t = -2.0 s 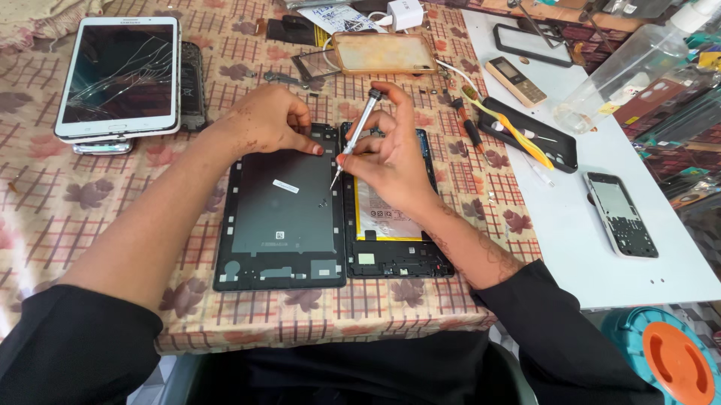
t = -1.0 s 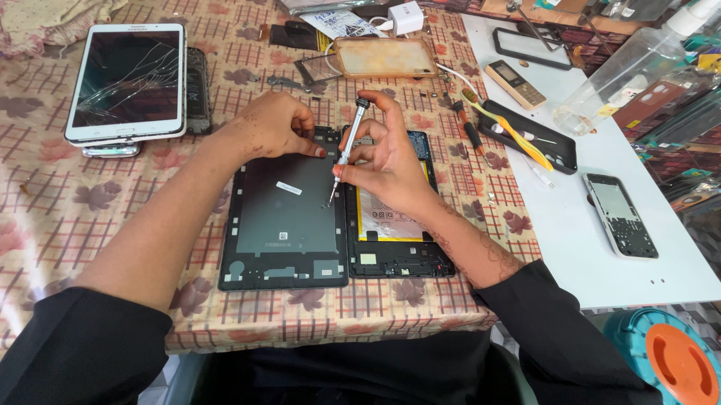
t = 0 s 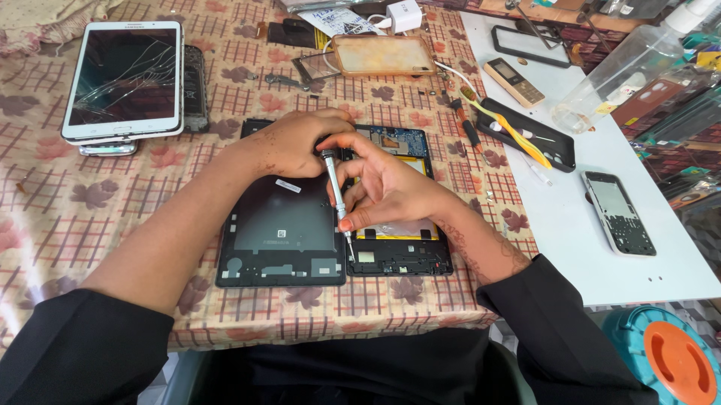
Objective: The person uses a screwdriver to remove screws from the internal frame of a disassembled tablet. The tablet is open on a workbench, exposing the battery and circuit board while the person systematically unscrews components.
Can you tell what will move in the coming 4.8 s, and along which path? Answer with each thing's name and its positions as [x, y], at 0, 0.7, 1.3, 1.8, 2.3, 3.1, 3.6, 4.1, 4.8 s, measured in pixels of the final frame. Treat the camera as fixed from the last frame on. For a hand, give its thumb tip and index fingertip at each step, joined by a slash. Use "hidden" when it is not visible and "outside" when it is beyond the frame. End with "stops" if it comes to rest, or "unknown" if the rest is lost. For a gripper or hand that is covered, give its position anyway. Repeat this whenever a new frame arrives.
silver precision screwdriver: [339, 200] [338, 201] [338, 201] [338, 200] [337, 200] [339, 200] [339, 201] [354, 196] [395, 185]
left hand: [321, 171]/[354, 138] [316, 170]/[353, 137] [319, 172]/[353, 138] [318, 170]/[353, 138] [318, 170]/[355, 139] [322, 171]/[357, 141] [318, 171]/[356, 143] [336, 168]/[358, 136] [360, 270]/[410, 189]
right hand: [345, 226]/[320, 149] [344, 229]/[319, 151] [345, 230]/[318, 150] [344, 228]/[319, 150] [344, 227]/[319, 149] [347, 230]/[323, 149] [346, 231]/[321, 150] [358, 225]/[340, 136] [383, 209]/[431, 128]

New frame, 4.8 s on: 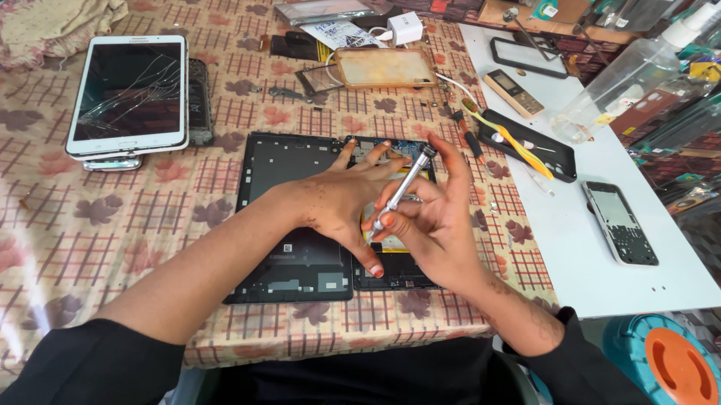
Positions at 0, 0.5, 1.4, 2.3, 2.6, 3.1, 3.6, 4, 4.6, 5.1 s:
silver precision screwdriver: [398, 196] [396, 236] [379, 250] [365, 240] [365, 242] [366, 244] [374, 251] [369, 252] [369, 250] [373, 243]
left hand: [364, 280]/[412, 198] [351, 272]/[409, 193] [345, 264]/[411, 195] [347, 265]/[405, 194] [345, 261]/[412, 195] [346, 262]/[408, 192] [349, 265]/[408, 196] [348, 266]/[407, 194] [350, 267]/[408, 192] [361, 247]/[403, 188]
right hand: [387, 219]/[433, 139] [380, 267]/[426, 197] [384, 269]/[399, 219] [369, 266]/[368, 199] [371, 269]/[373, 207] [355, 272]/[377, 217] [358, 272]/[389, 229] [359, 298]/[382, 234] [363, 268]/[383, 224] [370, 254]/[395, 211]

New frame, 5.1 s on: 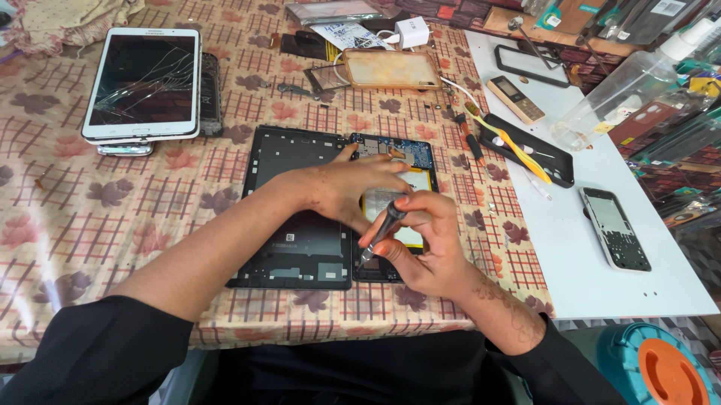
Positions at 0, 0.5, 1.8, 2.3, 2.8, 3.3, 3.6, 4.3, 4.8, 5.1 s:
silver precision screwdriver: [380, 236] [382, 205] [390, 206] [397, 205] [416, 218] [468, 201] [531, 226] [477, 247] [499, 247] [505, 240]
left hand: [366, 243]/[409, 188] [360, 178]/[368, 149] [358, 179]/[367, 151] [359, 180]/[375, 157] [381, 238]/[407, 182] [400, 271]/[432, 260] [399, 271]/[424, 264] [400, 272]/[424, 232] [397, 269]/[421, 238] [405, 277]/[432, 254]
right hand: [375, 248]/[402, 206] [377, 209]/[396, 185] [384, 207]/[405, 185] [390, 205]/[412, 186] [414, 210]/[431, 192] [476, 189]/[494, 172] [543, 215]/[557, 203] [478, 248]/[502, 230] [502, 240]/[531, 232] [513, 232]/[539, 222]

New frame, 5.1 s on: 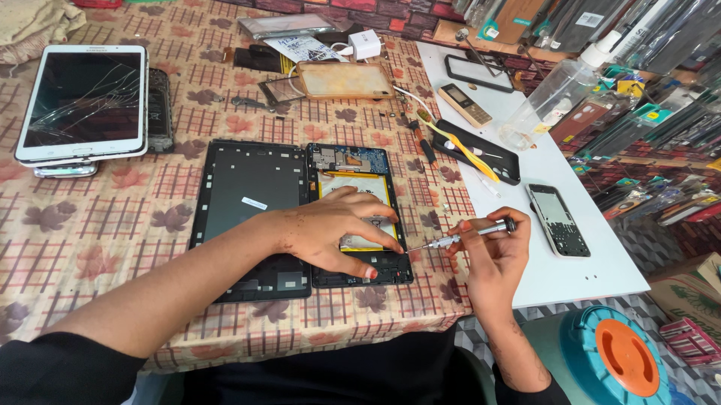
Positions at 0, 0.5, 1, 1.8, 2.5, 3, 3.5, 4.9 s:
silver precision screwdriver: [462, 236] [459, 237] [459, 237] [457, 238] [464, 236] [460, 237] [458, 238] [446, 237]
left hand: [369, 281]/[395, 256] [370, 291]/[393, 261] [370, 291]/[393, 260] [372, 291]/[394, 262] [372, 293]/[398, 261] [373, 291]/[392, 258] [372, 295]/[392, 258] [366, 299]/[394, 259]
right hand: [468, 228]/[491, 218] [462, 226]/[489, 218] [463, 225]/[489, 215] [460, 225]/[487, 217] [466, 223]/[493, 218] [460, 224]/[488, 220] [460, 224]/[487, 219] [433, 250]/[480, 209]

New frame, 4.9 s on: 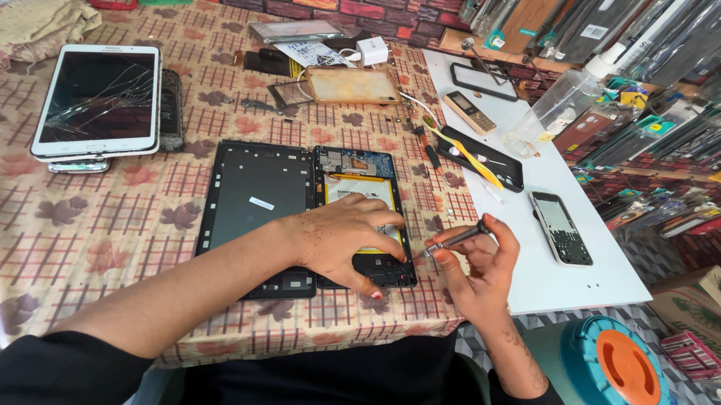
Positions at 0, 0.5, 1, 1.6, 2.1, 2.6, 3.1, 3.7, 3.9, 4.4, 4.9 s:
right hand: [437, 254]/[485, 215] [437, 247]/[489, 209] [439, 249]/[485, 206] [437, 252]/[488, 220] [436, 262]/[488, 230] [441, 255]/[478, 221] [437, 257]/[484, 236] [445, 258]/[481, 235] [440, 252]/[484, 231] [433, 256]/[487, 230] [436, 262]/[482, 237]

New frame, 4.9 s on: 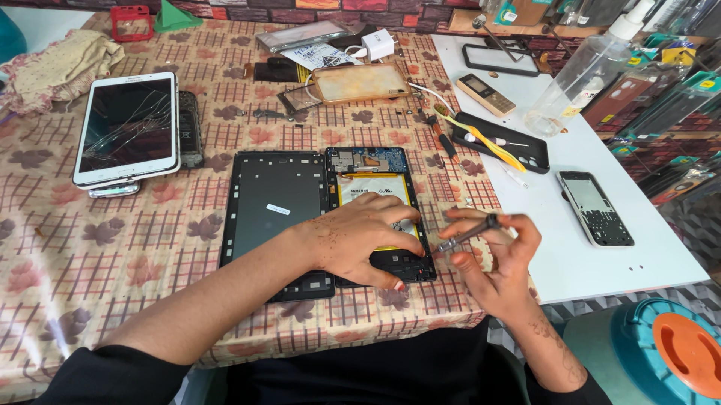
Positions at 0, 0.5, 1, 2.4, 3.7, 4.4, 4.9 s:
silver precision screwdriver: [464, 235] [466, 231] [434, 176] [338, 173] [346, 170] [412, 209] [427, 218]
left hand: [393, 293]/[417, 258] [370, 214]/[376, 193] [301, 201]/[302, 158] [303, 202]/[301, 154] [308, 223]/[313, 214] [307, 212]/[301, 210] [303, 216]/[293, 216]
right hand: [452, 254]/[497, 225] [449, 247]/[496, 219] [427, 185]/[452, 148] [332, 178]/[360, 131] [342, 176]/[370, 129] [411, 217]/[425, 164] [428, 224]/[441, 167]

